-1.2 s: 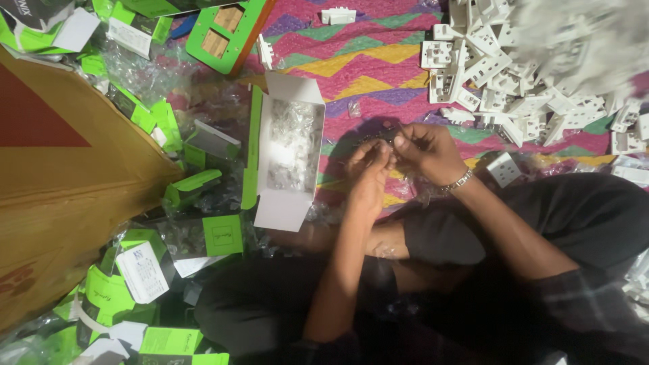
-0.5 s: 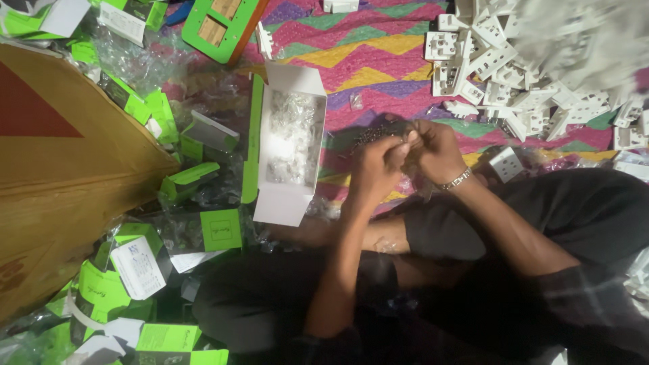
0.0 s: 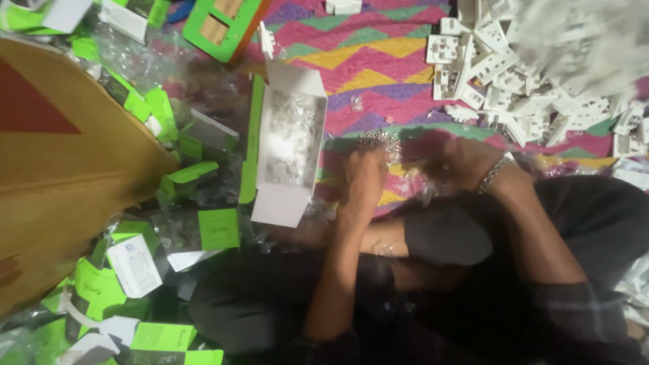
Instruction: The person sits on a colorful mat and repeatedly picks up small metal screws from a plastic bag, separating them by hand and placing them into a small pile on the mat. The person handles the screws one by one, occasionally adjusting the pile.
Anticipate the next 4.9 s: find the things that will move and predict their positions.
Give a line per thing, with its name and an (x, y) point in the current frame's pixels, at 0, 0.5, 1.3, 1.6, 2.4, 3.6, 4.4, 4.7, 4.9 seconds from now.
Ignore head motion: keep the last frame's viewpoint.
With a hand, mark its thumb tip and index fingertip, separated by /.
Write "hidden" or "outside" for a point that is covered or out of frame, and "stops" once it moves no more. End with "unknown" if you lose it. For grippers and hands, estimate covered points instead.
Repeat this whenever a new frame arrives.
small clear screw packet: (357, 103) (357, 103) (356, 125) (356, 134) (375, 150) (382, 151) (382, 153) (390, 156) (379, 144)
thin metal blade: hidden hidden (433, 143) (403, 132) (390, 134) (397, 130) (419, 102) (427, 92) (386, 137)
left hand: (381, 155)/(386, 141) (392, 150)/(388, 154) (358, 120)/(352, 101) (356, 128)/(355, 125) (373, 148)/(370, 137) (381, 152)/(383, 148) (375, 150)/(377, 141) (386, 157)/(387, 143) (372, 147)/(370, 131)
right hand: (426, 169)/(437, 154) (419, 164)/(411, 148) (428, 163)/(418, 138) (394, 160)/(395, 140) (381, 159)/(383, 157) (391, 144)/(392, 144) (385, 157)/(380, 149) (422, 103)/(415, 107) (383, 150)/(378, 142)

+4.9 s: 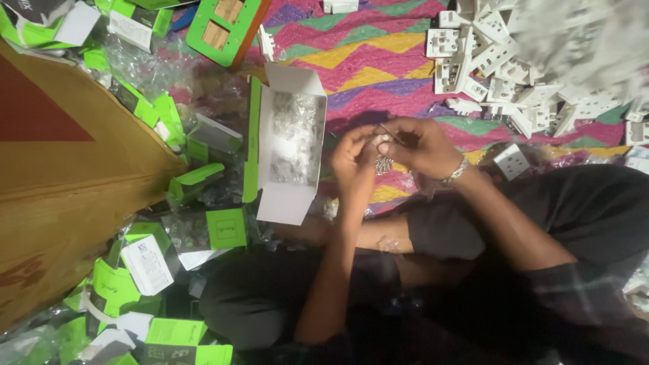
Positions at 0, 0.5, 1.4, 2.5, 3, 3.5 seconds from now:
small clear screw packet: (382, 140) (377, 146) (399, 140) (386, 142) (391, 138) (392, 139)
thin metal blade: (389, 133) hidden hidden (401, 128) (402, 121) (400, 129)
left hand: (376, 142)/(373, 127) (374, 138)/(378, 139) (399, 142)/(399, 141) (383, 142)/(379, 137) (387, 146)/(385, 133) (385, 140)/(388, 133)
right hand: (387, 145)/(382, 138) (386, 150)/(384, 146) (405, 134)/(405, 135) (396, 153)/(392, 139) (398, 137)/(398, 144) (397, 145)/(397, 147)

